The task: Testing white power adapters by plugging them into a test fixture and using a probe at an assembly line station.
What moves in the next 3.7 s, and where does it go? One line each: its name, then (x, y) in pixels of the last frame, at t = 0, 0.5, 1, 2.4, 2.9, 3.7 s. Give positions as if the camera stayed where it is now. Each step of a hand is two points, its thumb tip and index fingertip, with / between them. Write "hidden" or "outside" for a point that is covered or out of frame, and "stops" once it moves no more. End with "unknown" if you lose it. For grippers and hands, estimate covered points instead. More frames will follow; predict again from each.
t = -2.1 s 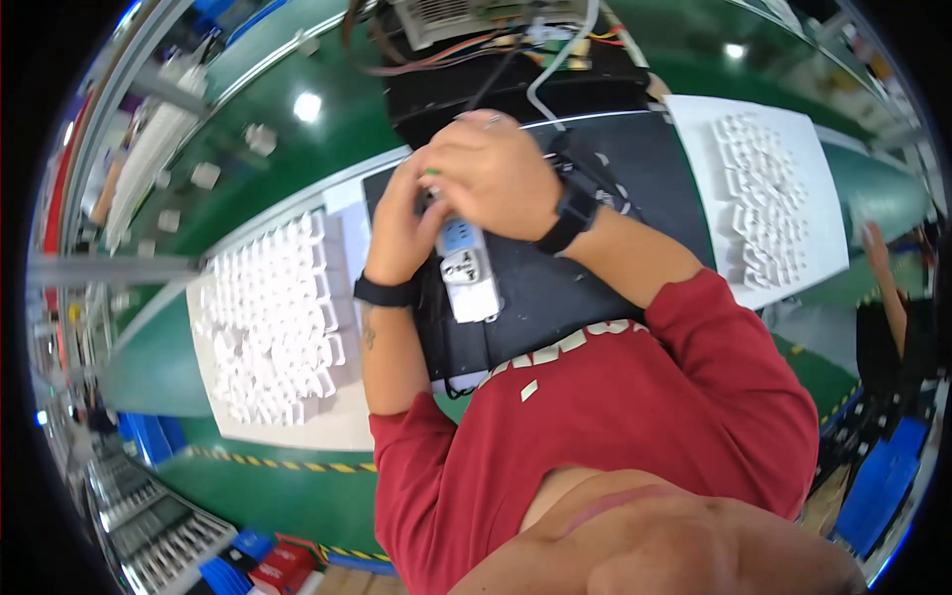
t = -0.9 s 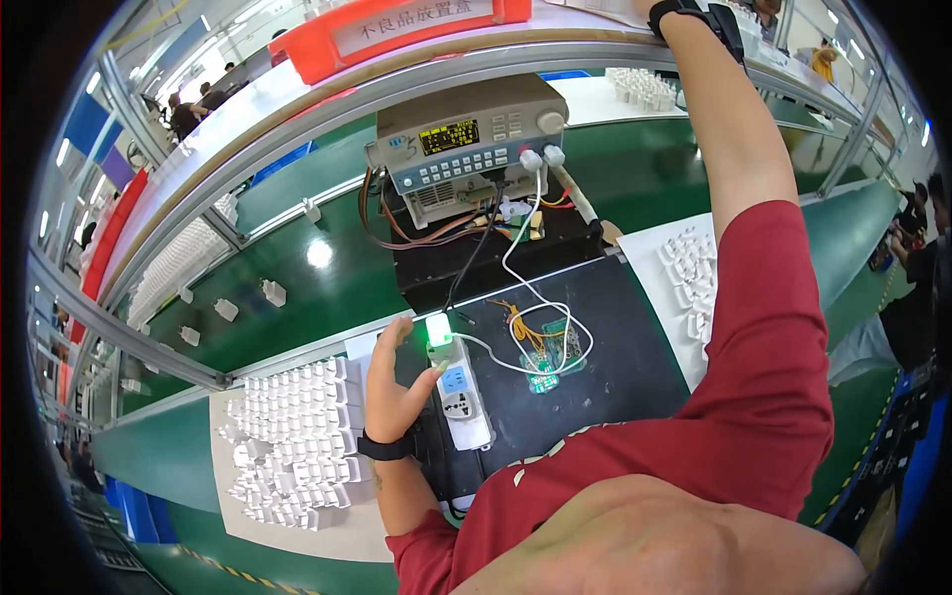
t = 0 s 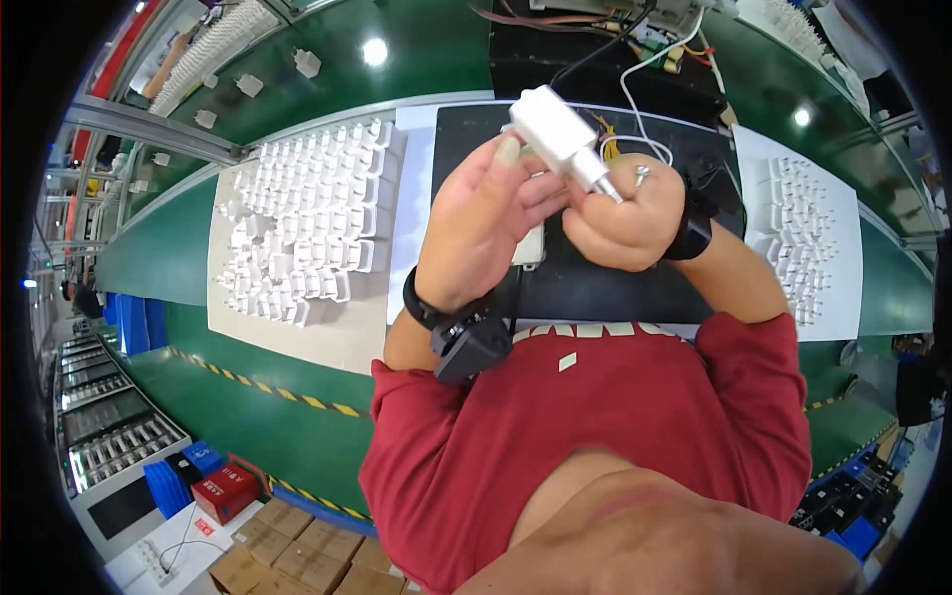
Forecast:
test probe with green LED and white cable: (547, 110) (547, 110) (547, 110) (575, 94) (552, 202) (541, 237)
white power adapter: (545, 95) (545, 95) (545, 95) (531, 118) (541, 114) (541, 114)
white power adapter: (556, 131) (530, 176) (519, 179) (542, 199) (532, 212) (540, 201)
left hand: (505, 156)/(551, 131) (518, 213)/(487, 133) (517, 210)/(501, 158) (523, 146)/(523, 103) (529, 247)/(535, 169) (511, 214)/(530, 158)
right hand: (580, 197)/(575, 209) (562, 251)/(565, 230) (588, 189)/(576, 171) (543, 115)/(542, 94) (543, 215)/(539, 201) (548, 235)/(532, 217)

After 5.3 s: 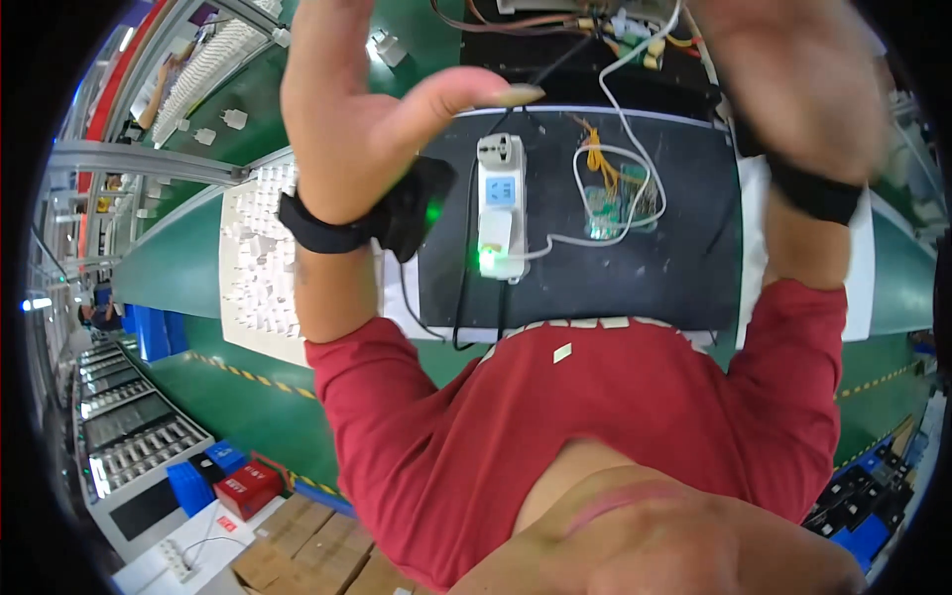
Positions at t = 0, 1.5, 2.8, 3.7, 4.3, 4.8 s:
test probe with green LED and white cable: (491, 257) (554, 326) (507, 137) (507, 137) (507, 137) (517, 126)
white power adapter: (495, 234) (509, 232) (374, 21) (376, 9) hidden hidden
white power adapter: hidden hidden hidden hidden (474, 200) (502, 218)
left hand: (443, 34)/outside (520, 253)/(514, 202) (410, 28)/(408, 28) (424, 37)/(427, 17) (501, 214)/(458, 135) (533, 249)/(517, 181)
right hand: outside (510, 276)/(493, 255) (629, 90)/(623, 2) unknown

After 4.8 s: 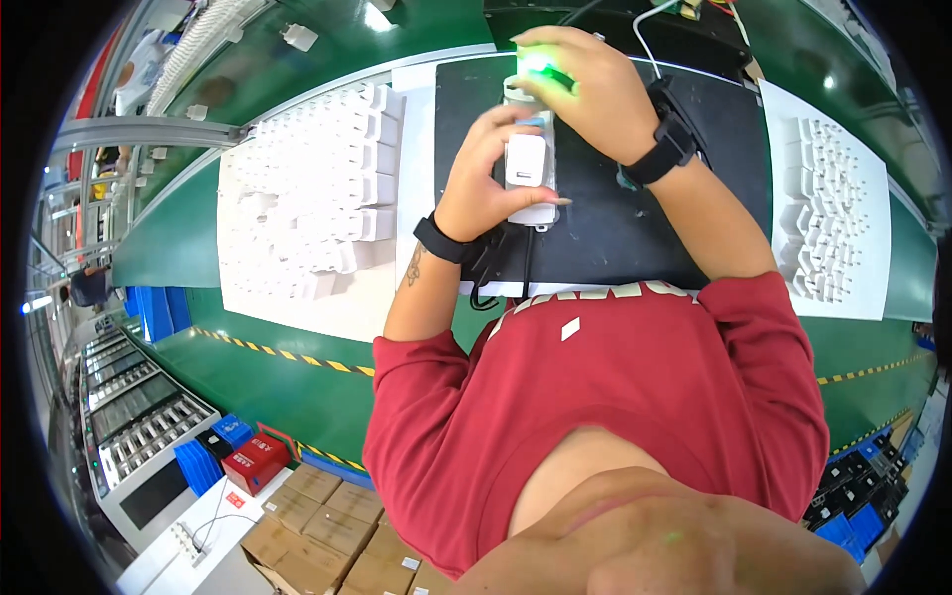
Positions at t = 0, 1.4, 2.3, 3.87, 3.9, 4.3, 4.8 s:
test probe with green LED and white cable: (540, 65) (543, 165) (542, 195) (523, 188) stops
white power adapter: (531, 61) outside stops
white power adapter: hidden hidden hidden hidden hidden (470, 20) (518, 64)
left hand: (556, 197)/(539, 124) (557, 190)/(545, 138) (544, 180)/(537, 136) outside outside (472, 34)/outside (533, 99)/(520, 50)
right hand: (536, 86)/(531, 56) (535, 168)/(534, 154) (540, 191)/(529, 176) unknown

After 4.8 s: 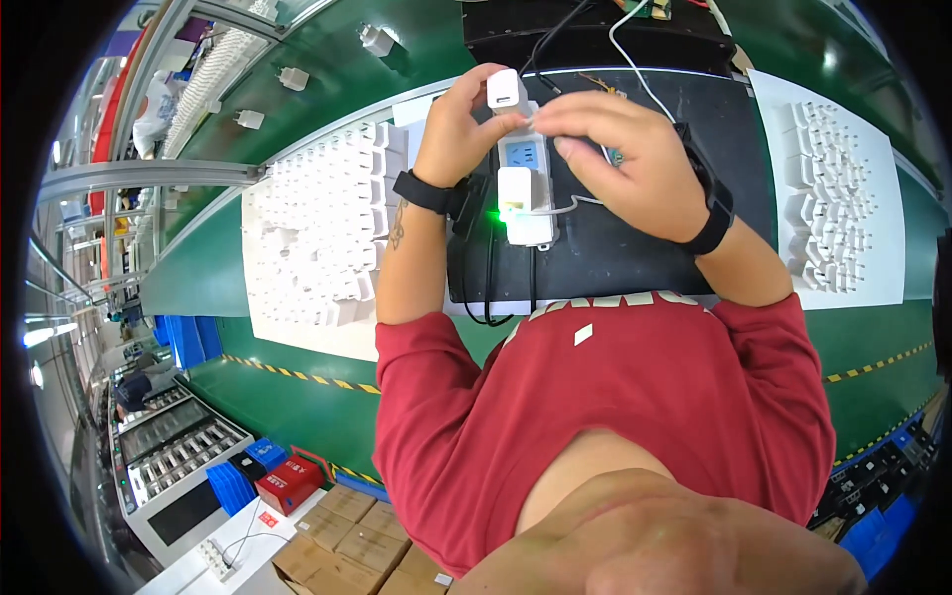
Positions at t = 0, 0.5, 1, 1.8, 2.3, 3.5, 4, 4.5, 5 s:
test probe with green LED and white cable: (512, 213) (510, 216) (521, 71) (517, 96) stops
white power adapter: (515, 189) (512, 197) (524, 192) (517, 188) (340, 93) (358, 40) stops
white power adapter: hidden hidden hidden hidden hidden hidden (661, 52) (485, 159) (526, 177)
left hand: (524, 122)/(506, 76) (516, 224)/(515, 158) (545, 215)/(530, 161) (538, 218)/(524, 150) (397, 92)/(326, 65) (378, 35)/(356, 6) (528, 89)/(574, 26) (516, 195)/(476, 118) (538, 208)/(526, 148)
right hand: (575, 149)/(553, 128) (532, 215)/(517, 193) (514, 75)/(508, 66) (513, 104)/(508, 88) (521, 113)/(508, 79) unknown

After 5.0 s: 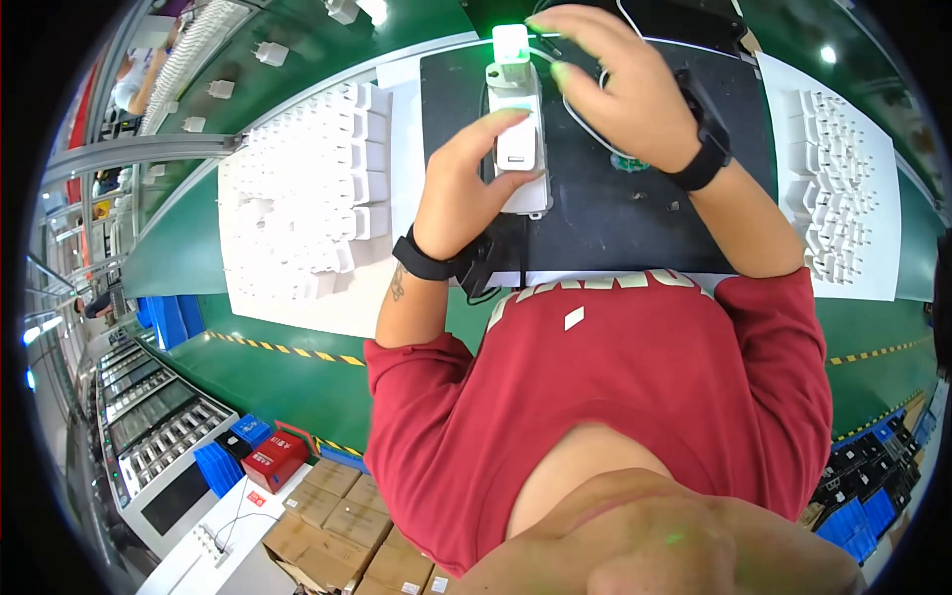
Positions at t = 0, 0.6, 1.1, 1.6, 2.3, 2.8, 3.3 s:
test probe with green LED and white cable: (513, 52) (516, 47) (534, 148) (501, 177) (509, 185) stops
white power adapter: (510, 42) (511, 43) (509, 47) (509, 47) (497, 40) (408, 21) (324, 18)
left hand: (528, 177)/(517, 113) (528, 86)/(516, 26) (510, 194)/(501, 119) (512, 178)/(512, 136) (511, 75)/(504, 33) outside outside
right hand: (568, 68)/(544, 22) (515, 53)/(509, 34) (524, 156)/(527, 142) (515, 179)/(501, 157) unknown

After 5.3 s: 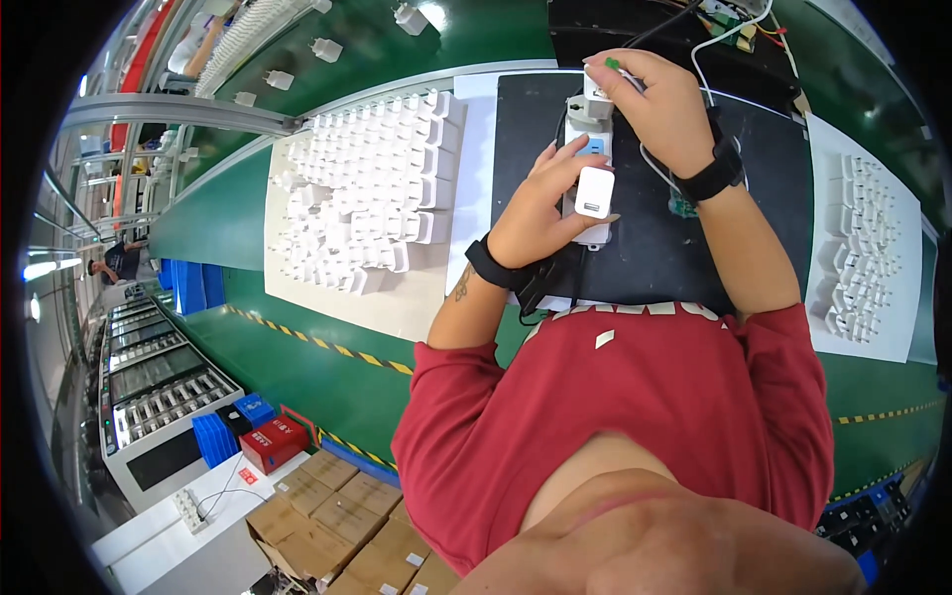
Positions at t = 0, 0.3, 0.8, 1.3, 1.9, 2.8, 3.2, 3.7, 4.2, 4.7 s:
test probe with green LED and white cable: (613, 64) (595, 79) (614, 82) (608, 86) (613, 98) (613, 98) (613, 98) (613, 98) (615, 91) (604, 96)
white power adapter: (595, 192) (594, 192) (303, 236) hidden hidden hidden hidden hidden hidden hidden
white power adapter: hidden hidden hidden hidden hidden hidden (695, 121) (583, 163) (604, 192) (598, 188)
left hand: (605, 219)/(605, 169) (606, 223)/(606, 176) (314, 260)/(296, 230) (281, 288)/(280, 271) (393, 156)/(397, 107) (587, 185)/(613, 148) (660, 148)/(647, 67) (581, 190)/(574, 126) (593, 211)/(621, 181) (602, 133)/(585, 54)
right hand: (599, 80)/(596, 66) (592, 88)/(591, 76) (603, 88)/(597, 78) (621, 95)/(611, 65) unknown

